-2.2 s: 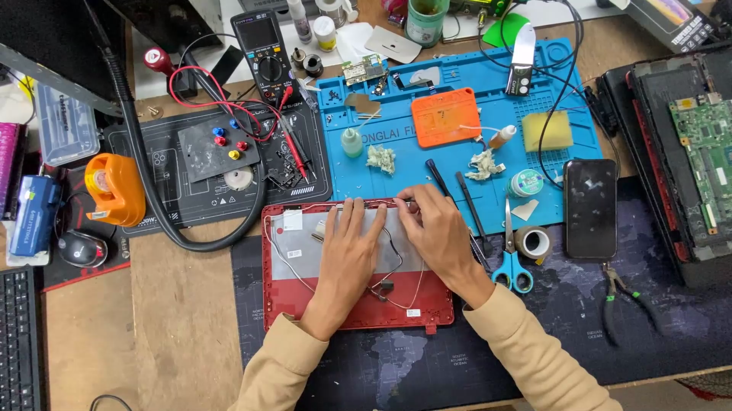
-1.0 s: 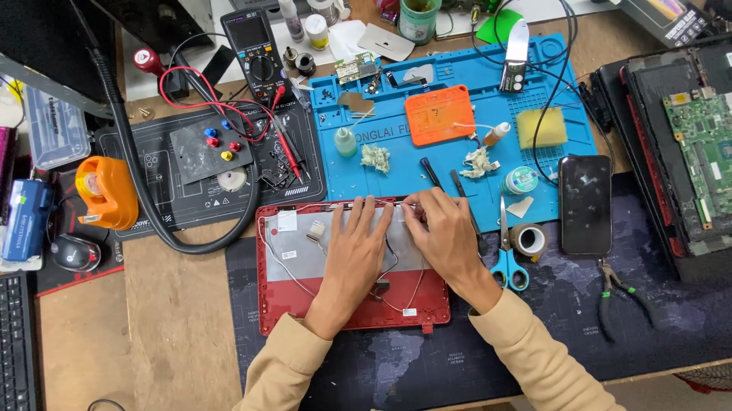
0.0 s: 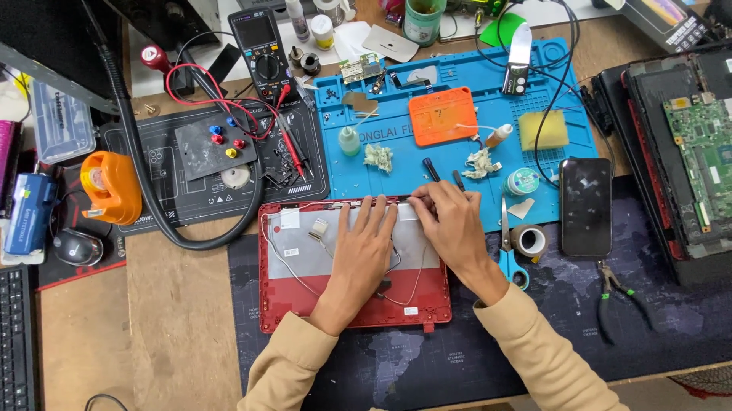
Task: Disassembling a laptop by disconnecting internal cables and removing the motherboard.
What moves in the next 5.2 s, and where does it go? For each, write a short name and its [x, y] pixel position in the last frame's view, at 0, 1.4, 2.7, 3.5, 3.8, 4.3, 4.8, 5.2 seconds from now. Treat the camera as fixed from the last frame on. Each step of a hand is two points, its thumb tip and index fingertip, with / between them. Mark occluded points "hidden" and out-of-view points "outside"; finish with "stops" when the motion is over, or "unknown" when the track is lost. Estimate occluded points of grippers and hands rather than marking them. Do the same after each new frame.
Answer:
red laptop screen back cover: [355, 265] [358, 272] [378, 303] stops
metal tweezers: hidden [467, 244] [407, 198] [396, 188] [395, 188] [401, 193] [396, 191] [395, 196]
left hand: [388, 237]/[397, 209] [383, 199]/[373, 202] [344, 217]/[352, 185] [347, 218]/[355, 185] [349, 216]/[357, 184] [347, 215]/[356, 186] [352, 209]/[359, 190] [350, 206]/[355, 194]
right hand: [411, 200]/[413, 199] [469, 258]/[471, 245] [397, 201]/[403, 193] [383, 192]/[391, 184] [382, 192]/[389, 186] [388, 198]/[393, 190] [384, 195]/[389, 187] [383, 197]/[384, 189]

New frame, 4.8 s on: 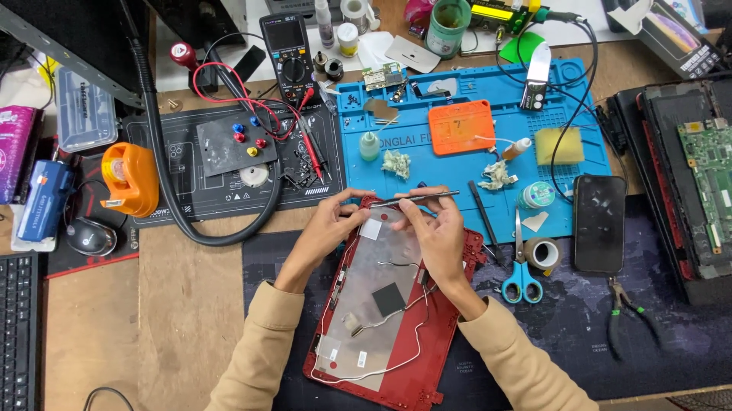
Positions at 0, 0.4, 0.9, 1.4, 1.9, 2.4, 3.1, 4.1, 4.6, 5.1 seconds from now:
metal tweezers: [416, 199] [416, 203] [416, 203] [411, 210] [406, 203] [421, 217] [417, 220] [410, 217] [423, 234] [418, 235]
left hand: [370, 214]/[377, 196] [367, 211]/[372, 200] [368, 211]/[374, 201] [369, 209]/[376, 201] [364, 204]/[376, 201] [368, 207]/[376, 208] [368, 208]/[372, 209] [373, 209]/[376, 204] [373, 213]/[369, 213] [374, 215]/[369, 213]
right hand: [404, 201]/[409, 194] [404, 203]/[405, 196] [404, 204]/[404, 198] [398, 209]/[398, 206] [397, 205]/[397, 200] [410, 217]/[412, 212] [406, 220]/[410, 216] [400, 220]/[403, 218] [412, 233]/[416, 229] [407, 235]/[411, 232]

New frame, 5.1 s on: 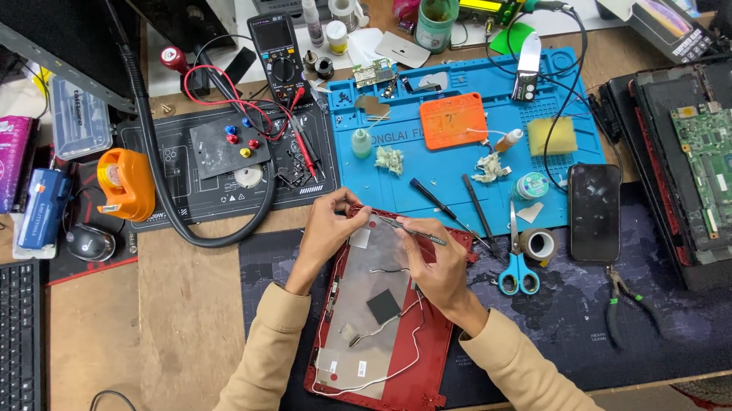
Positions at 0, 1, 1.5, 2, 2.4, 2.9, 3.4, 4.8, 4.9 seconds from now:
red laptop screen back cover: [387, 311] [385, 311] [396, 290] stops
metal tweezers: [411, 229] [407, 221] [403, 211] [383, 215] [382, 214] [386, 216] [398, 213] stops
left hand: [369, 211]/[364, 210] [377, 214]/[371, 215] [336, 212]/[343, 209] [340, 220]/[343, 214] [341, 220]/[342, 214] [344, 219]/[342, 216] [348, 215]/[351, 210] [351, 217]/[360, 219] [352, 218]/[365, 219]
right hand: [401, 230]/[404, 226] [398, 225]/[399, 220] [397, 214]/[395, 207] [375, 219]/[373, 211] [379, 219]/[377, 212] [375, 218]/[373, 213] [388, 216]/[388, 210] stops

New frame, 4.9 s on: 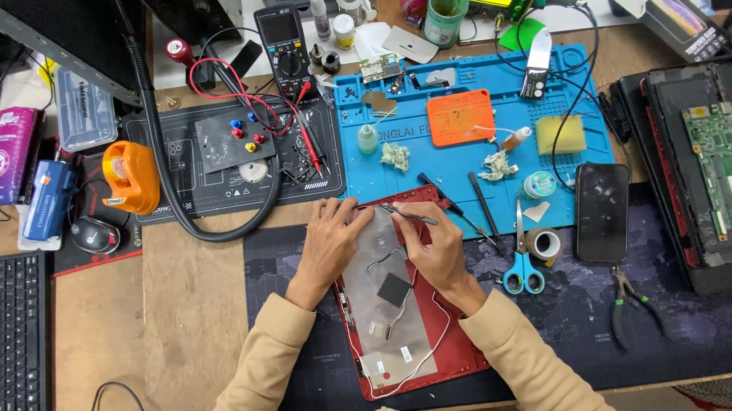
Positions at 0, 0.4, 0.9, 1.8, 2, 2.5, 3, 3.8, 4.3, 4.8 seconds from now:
metal tweezers: [407, 213] [411, 211] [414, 212] [415, 213] [420, 213] [425, 216] [426, 211] [429, 209] [442, 212] [444, 214]
left hand: [358, 214]/[371, 216] [359, 214]/[374, 213] [360, 216]/[372, 212] [369, 221]/[380, 205] [371, 220]/[383, 205] [372, 221]/[384, 206] [373, 221]/[386, 205] [371, 222]/[387, 205] [378, 224]/[395, 205] [381, 222]/[400, 205]
right hand: [396, 217]/[396, 211] [398, 214]/[400, 209] [405, 215]/[407, 208] [402, 214]/[404, 209] [408, 216]/[410, 211] [411, 217]/[413, 211] [412, 212]/[413, 206] [415, 210]/[417, 207] [433, 209]/[436, 205] [436, 214]/[437, 208]

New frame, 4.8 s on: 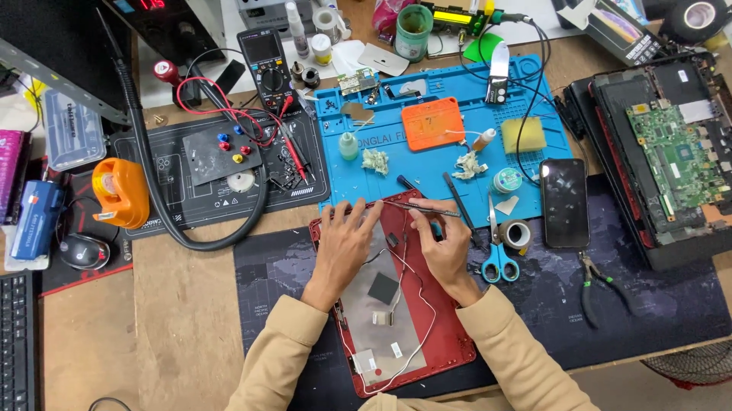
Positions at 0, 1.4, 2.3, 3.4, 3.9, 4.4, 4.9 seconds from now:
red laptop screen back cover: [393, 292] [393, 291] [394, 286] [394, 291] [382, 285] [389, 292] [396, 276]
metal tweezers: [422, 209] [428, 209] [439, 203] [448, 195] [422, 191] [403, 189] [446, 173]
left hand: [365, 222]/[383, 205] [368, 224]/[383, 204] [390, 196]/[390, 201] [394, 197]/[390, 207] [365, 193]/[376, 188] [338, 211]/[347, 206] [322, 209]/[333, 203]
right hand: [414, 209]/[415, 204] [413, 206]/[415, 202] [430, 202]/[433, 199] [439, 197]/[441, 193] [410, 194]/[409, 190] [389, 197]/[388, 187] [434, 183]/[429, 173]

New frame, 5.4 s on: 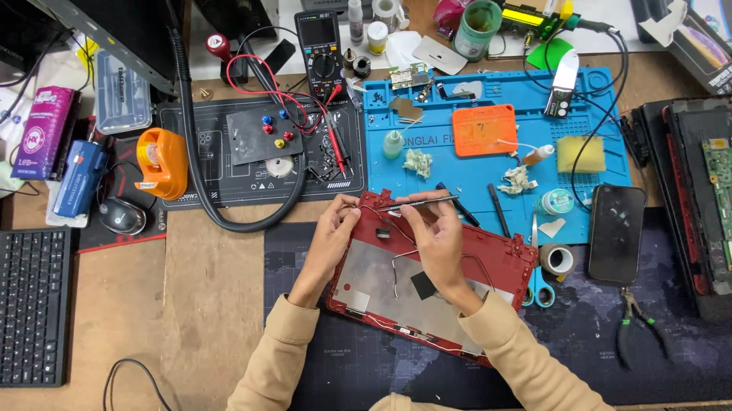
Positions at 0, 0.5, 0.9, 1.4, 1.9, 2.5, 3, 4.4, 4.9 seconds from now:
metal tweezers: [419, 202] [412, 204] [411, 202] [410, 198] [416, 202] [427, 216] [423, 217] [423, 221] [434, 221]
left hand: [357, 212]/[366, 206] [358, 211]/[367, 206] [359, 212]/[367, 207] [359, 212]/[365, 207] [362, 209]/[365, 213] [369, 209]/[367, 214] [370, 208]/[367, 213] [378, 217]/[373, 210] [381, 220]/[372, 211]
right hand: [404, 208]/[409, 201] [400, 208]/[402, 204] [398, 204]/[400, 201] [398, 200]/[400, 196] [402, 206]/[406, 203] [413, 218]/[415, 214] [410, 220]/[412, 215] [409, 221]/[412, 216] [422, 222]/[424, 216]

